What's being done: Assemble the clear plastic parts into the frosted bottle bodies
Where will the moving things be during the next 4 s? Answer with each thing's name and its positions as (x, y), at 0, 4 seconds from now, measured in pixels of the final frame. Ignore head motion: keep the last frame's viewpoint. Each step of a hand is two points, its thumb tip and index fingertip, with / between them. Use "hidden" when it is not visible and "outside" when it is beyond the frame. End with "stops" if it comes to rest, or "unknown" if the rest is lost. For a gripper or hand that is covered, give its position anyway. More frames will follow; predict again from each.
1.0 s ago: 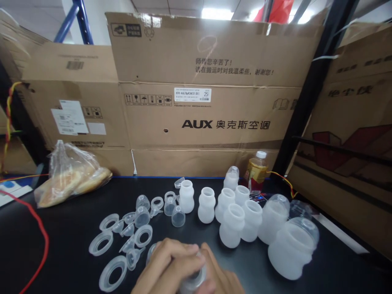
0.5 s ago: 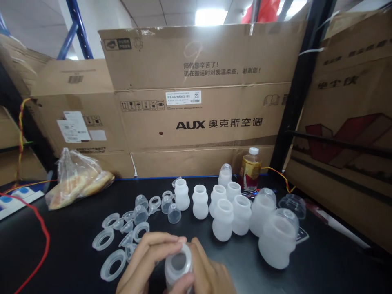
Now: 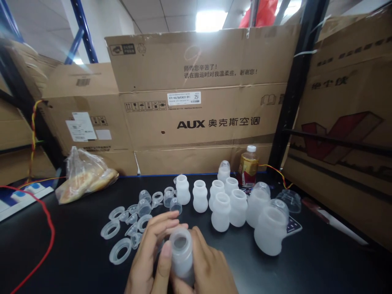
left hand: (171, 241)/(178, 228) (163, 208)/(162, 200)

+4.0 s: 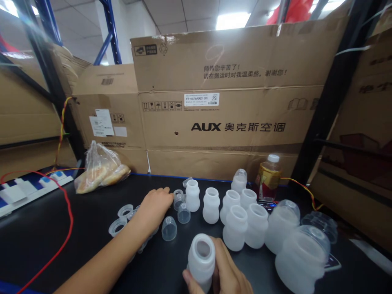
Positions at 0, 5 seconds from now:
clear dome cap: (184, 213) (192, 238)
left hand: (171, 211)/(170, 202) (206, 271)/(218, 230)

